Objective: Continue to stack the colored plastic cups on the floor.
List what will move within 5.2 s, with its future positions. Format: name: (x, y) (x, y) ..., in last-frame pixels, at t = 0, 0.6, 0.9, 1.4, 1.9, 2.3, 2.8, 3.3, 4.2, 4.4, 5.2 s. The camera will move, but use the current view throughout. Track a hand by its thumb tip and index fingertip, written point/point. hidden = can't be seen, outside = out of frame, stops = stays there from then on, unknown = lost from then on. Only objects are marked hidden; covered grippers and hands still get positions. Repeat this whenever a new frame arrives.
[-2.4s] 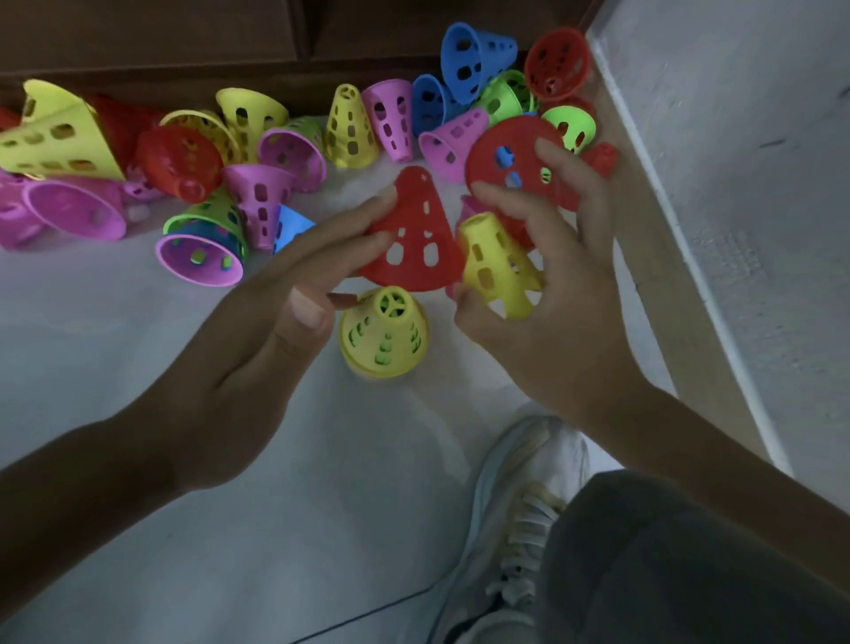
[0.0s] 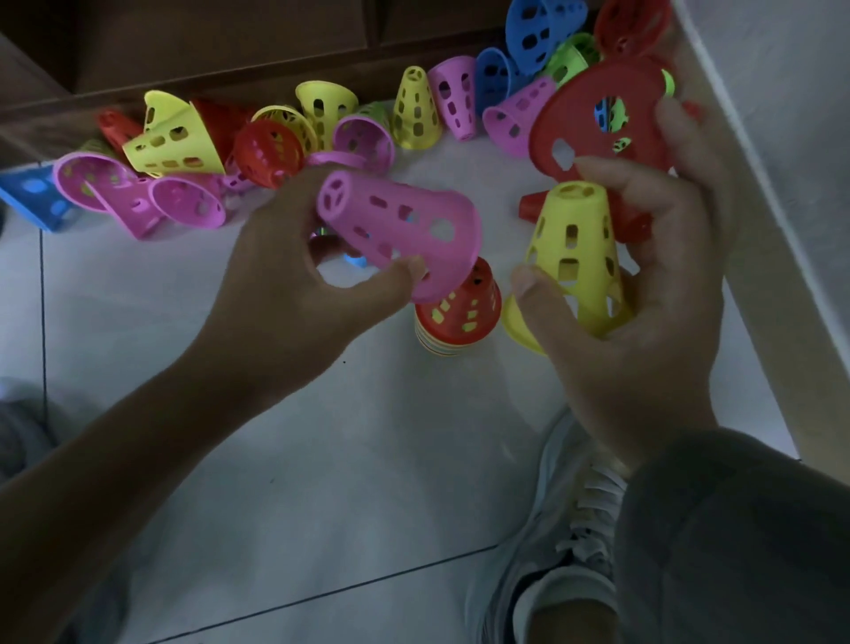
pink perforated cup: (401, 234) (459, 294) (454, 308) hidden hidden hidden hidden hidden hidden hidden hidden
yellow perforated cup: (572, 266) (559, 222) (507, 216) (457, 292) (459, 297) hidden hidden hidden hidden hidden hidden
red perforated cup: (607, 139) (628, 96) (573, 84) (499, 192) (557, 174) (478, 275) (460, 299) stops
red perforated cup: (547, 208) (547, 208) (547, 208) (547, 208) (547, 208) (547, 208) (547, 208) (547, 208) (484, 169) (488, 165) (483, 170)
blue perforated cup: (375, 212) (375, 212) (375, 212) (375, 212) (375, 212) (375, 212) (375, 212) (375, 212) (418, 198) (426, 205) (473, 133)
left hand: (421, 261)/(395, 198) (488, 308)/(467, 229) (422, 287)/(435, 237) (400, 281)/(420, 255) (407, 267)/(425, 239) (389, 258)/(404, 233) (382, 222)/(389, 203) (381, 230)/(372, 197) (423, 174)/(430, 180) (422, 165)/(439, 162) (385, 40)/(409, 72)
right hand: (519, 269)/(579, 183) (530, 210)/(585, 145) (464, 211)/(530, 134) (427, 306)/(465, 223) (562, 213)/(600, 147) (497, 263)/(508, 198) (534, 209)/(533, 188) (550, 247)/(569, 177) (486, 213)/(488, 120) (482, 196)/(484, 125) (435, 227)/(462, 124)

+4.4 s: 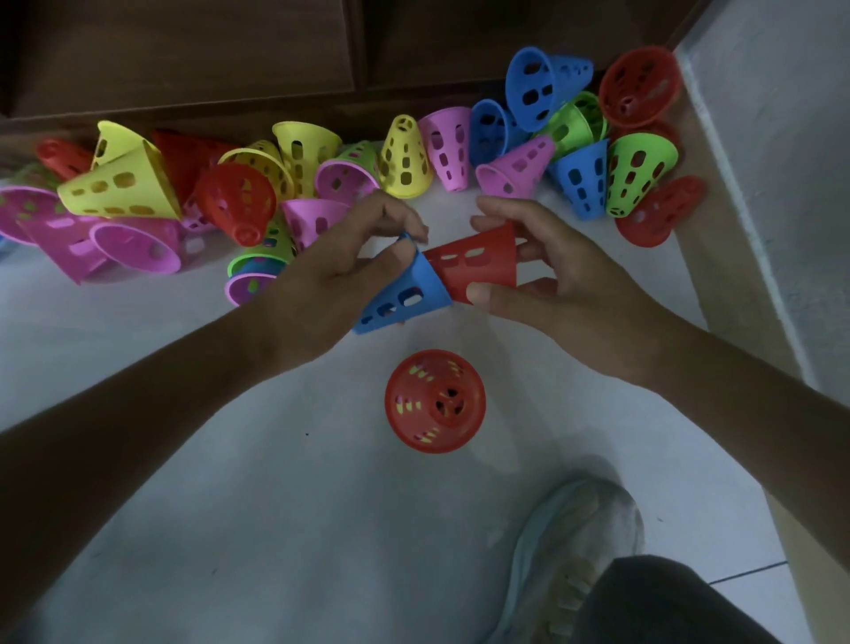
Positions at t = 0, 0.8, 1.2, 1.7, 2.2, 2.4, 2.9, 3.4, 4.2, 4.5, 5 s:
red perforated cup: (475, 263) (467, 301) (440, 416) hidden hidden hidden hidden hidden hidden hidden hidden
blue perforated cup: (404, 292) (459, 245) (426, 344) (429, 395) (430, 304) stops
nested green and pink cups: (349, 174) (349, 174) (349, 174) (349, 174) (349, 174) (349, 174) (349, 174) (349, 174) (378, 190) (377, 188) (370, 186)
pink perforated cup: (515, 169) (515, 169) (515, 169) (515, 169) (515, 169) (515, 169) (515, 169) (515, 169) (517, 178) (517, 185) (525, 185)
green perforated cup: (571, 126) (571, 126) (571, 126) (571, 126) (571, 126) (571, 126) (571, 126) (571, 126) (554, 135) (546, 147) (524, 166)
left hand: (402, 242)/(422, 241) (356, 141)/(387, 164) (327, 243)/(347, 243) (311, 290)/(322, 286) (332, 263)/(346, 251) (334, 241)/(344, 228) (362, 203)/(347, 160) (384, 196)/(339, 131) (399, 175)/(374, 158) (397, 175)/(377, 156) (373, 170)/(367, 154)
right hand: (467, 292)/(475, 202) (408, 348)/(448, 221) (383, 449)/(417, 302) (398, 452)/(420, 341) (396, 361)/(424, 257) (425, 337)/(447, 251) (517, 208)/(553, 161) (490, 195)/(556, 126) (519, 209)/(536, 136) (522, 216)/(531, 136) (524, 198)/(540, 155)

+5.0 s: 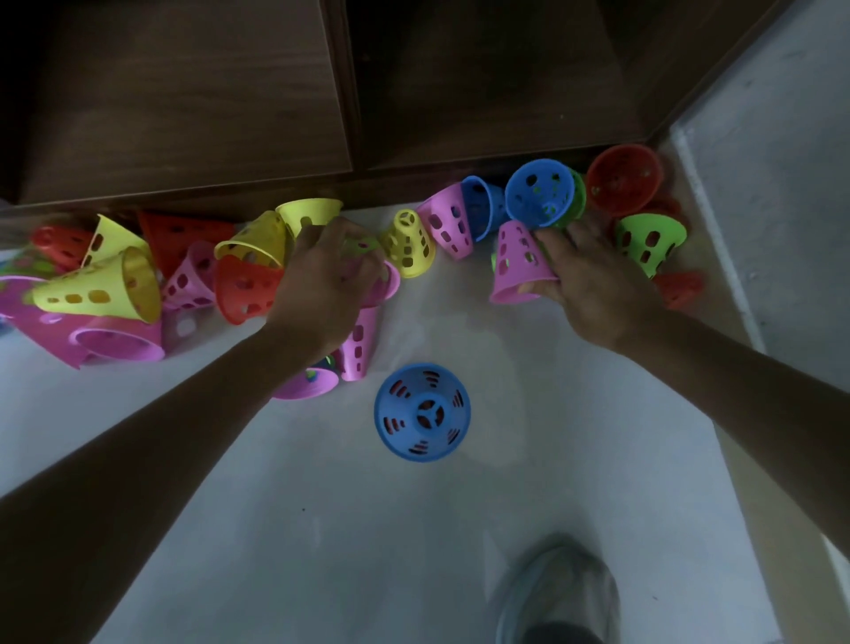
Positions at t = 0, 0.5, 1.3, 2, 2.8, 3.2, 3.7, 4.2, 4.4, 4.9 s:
nested green and pink cups: (368, 266) (365, 253) (425, 486) (448, 594) (448, 594) hidden hidden hidden hidden hidden
pink perforated cup: (521, 264) (528, 289) (613, 424) (698, 414) (638, 495) (578, 475) (549, 476) (439, 415) (429, 433) (409, 543)
green perforated cup: (520, 250) (488, 292) (513, 427) (545, 432) (435, 426) (432, 543) (432, 543) (432, 543) hidden hidden
blue perforated cup: hidden (542, 354) (525, 470) (518, 467) (511, 496) (507, 495) (506, 489) (527, 435) (551, 412) (504, 422)
left hand: (371, 253)/(366, 234) (369, 279)/(355, 209) (456, 470)/(415, 338) (522, 423)/(514, 390) (426, 386)/(409, 339) (467, 416)/(460, 374) (580, 437)/(561, 437) (459, 419)/(445, 362) (452, 443)/(442, 380) (506, 554)/(461, 430)
right hand: (519, 283)/(537, 229) (538, 290)/(518, 272) (663, 416)/(588, 415) (755, 453)/(592, 369) (712, 552)/(564, 427) (613, 506)/(537, 436) (588, 611)/(521, 396) (732, 472)/(579, 389) (750, 435)/(595, 395) (713, 431)/(551, 379)

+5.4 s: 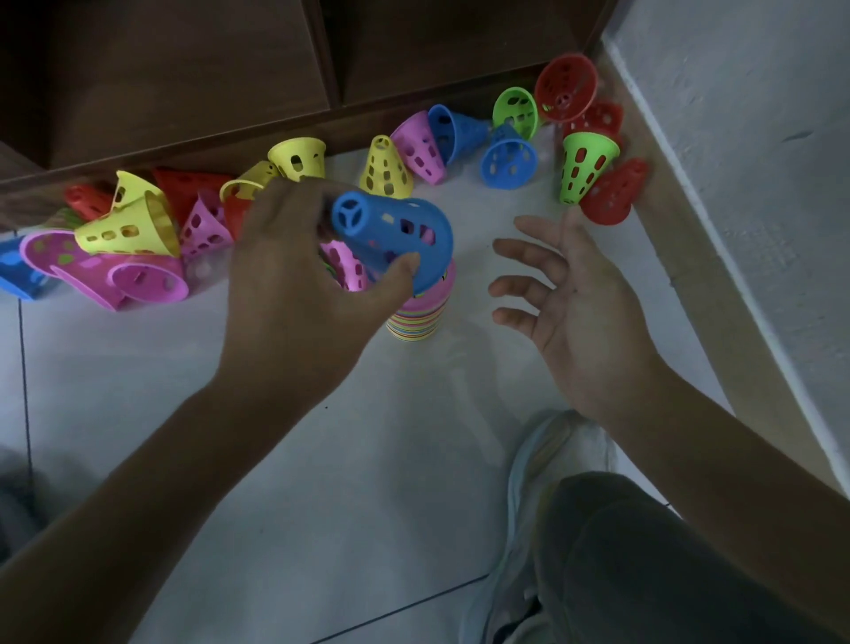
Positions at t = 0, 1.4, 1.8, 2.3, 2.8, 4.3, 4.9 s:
blue perforated cup: (396, 239) (412, 273) (412, 273) (412, 273) (412, 273) hidden hidden
blue perforated cup: (509, 158) (509, 158) (511, 158) (511, 161) (484, 154) outside outside
yellow perforated cup: (385, 169) (385, 169) (401, 175) (398, 178) (380, 168) (406, 260) (406, 260)
pink perforated cup: (420, 146) (420, 146) (420, 143) (415, 141) (395, 116) (423, 121) (399, 159)
green perforated cup: (515, 113) (515, 113) (515, 113) (511, 115) (499, 127) (677, 4) (703, 88)
green perforated cup: (586, 163) hidden (568, 186) (570, 188) (541, 235) outside outside
red perforated cup: (566, 88) (566, 88) (566, 88) (568, 103) (509, 199) (711, 76) (716, 160)
left hand: (410, 254)/(357, 212) (426, 186)/(412, 126) (406, 191)/(414, 136) (409, 186)/(408, 138) (398, 175)/(380, 113) (430, 185)/(436, 106) (453, 192)/(395, 117)
right hand: (565, 216)/(514, 221) (516, 167)/(520, 108) (534, 152)/(530, 120) (549, 144)/(537, 128) (520, 155)/(517, 163) outside outside/(815, 34)

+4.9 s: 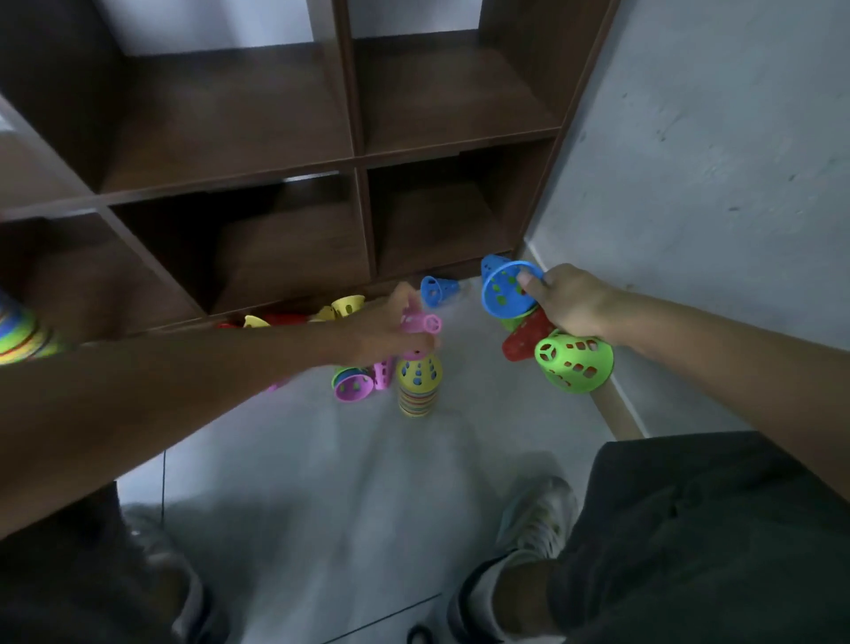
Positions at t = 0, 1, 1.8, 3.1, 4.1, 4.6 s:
blue perforated cup: (509, 285) (424, 271) (414, 324) (401, 370) stops
pink perforated cup: (417, 332) (417, 370) (417, 370) hidden hidden hidden
green perforated cup: (515, 316) (439, 301) (472, 328) (416, 292) (430, 299) (448, 307)
green perforated cup: (575, 360) (506, 336) (566, 396) (545, 352) (504, 289) (527, 248)
red perforated cup: (527, 336) (457, 320) (511, 363) (496, 320) (455, 270) (469, 288)
left hand: (437, 346)/(415, 316) (402, 246)/(419, 289) (424, 321)/(417, 300) (435, 311)/(423, 285) (439, 283)/(451, 294) (451, 286)/(474, 303)
right hand: (519, 271)/(543, 304) (434, 261)/(468, 291) (480, 367)/(493, 340) (496, 289)/(485, 273) (454, 201)/(460, 230) (514, 151)/(515, 175)

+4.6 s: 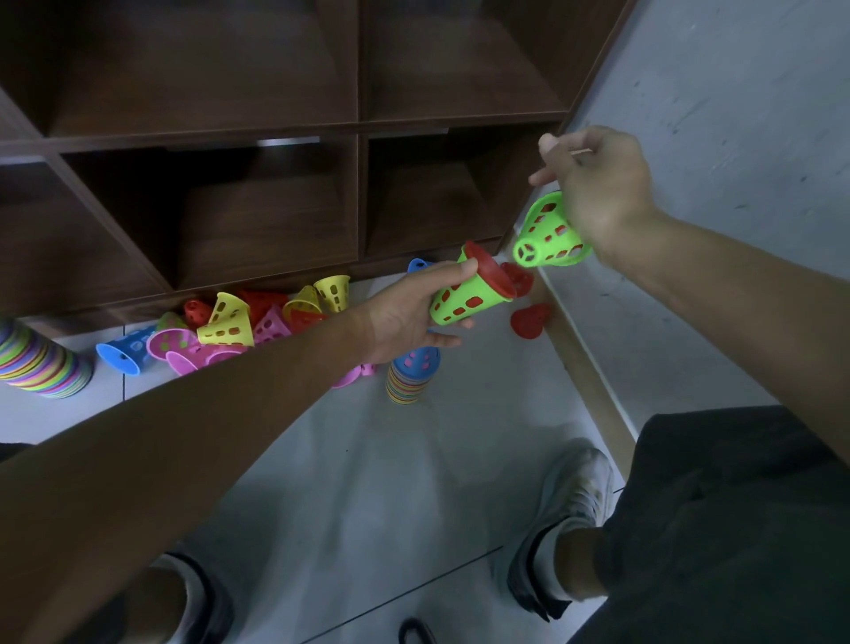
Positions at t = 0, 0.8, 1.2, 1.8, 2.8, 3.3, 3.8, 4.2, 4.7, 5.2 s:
green perforated cup: (464, 292) (463, 280) (397, 290) (422, 349) stops
green perforated cup: (551, 234) (479, 262) (414, 288) hidden hidden hidden hidden hidden hidden hidden
red perforated cup: (487, 272) (475, 266) (410, 289) hidden hidden hidden hidden hidden hidden hidden
yellow perforated cup: (227, 325) (227, 325) (227, 325) (227, 325) (227, 325) (227, 325) (227, 325) (228, 316) (229, 318) (221, 287)
nested green, blue and pink cups: (347, 377) (347, 377) (347, 377) (347, 377) (347, 377) (347, 377) (347, 377) (333, 347) (328, 357) (324, 368)
pink perforated cup: (366, 353) (366, 353) (366, 353) (366, 353) (366, 353) (366, 353) (366, 353) (368, 331) (361, 327) (356, 335)
left hand: (474, 269)/(489, 289) (473, 259)/(478, 275) (415, 301)/(409, 284) (429, 357)/(423, 298) (230, 391)/(207, 319) (239, 371)/(215, 307) (235, 364)/(206, 314) (231, 347)/(211, 318) (224, 349)/(208, 324) (217, 313)/(197, 291)
right hand: (548, 128)/(545, 155) (495, 164)/(484, 190) (453, 263)/(457, 285) (479, 300)/(489, 300) (318, 362)/(334, 318) (298, 363)/(336, 304) (302, 359)/(322, 307) (310, 338)/(327, 310) (310, 339)/(323, 307) (311, 343)/(328, 337)

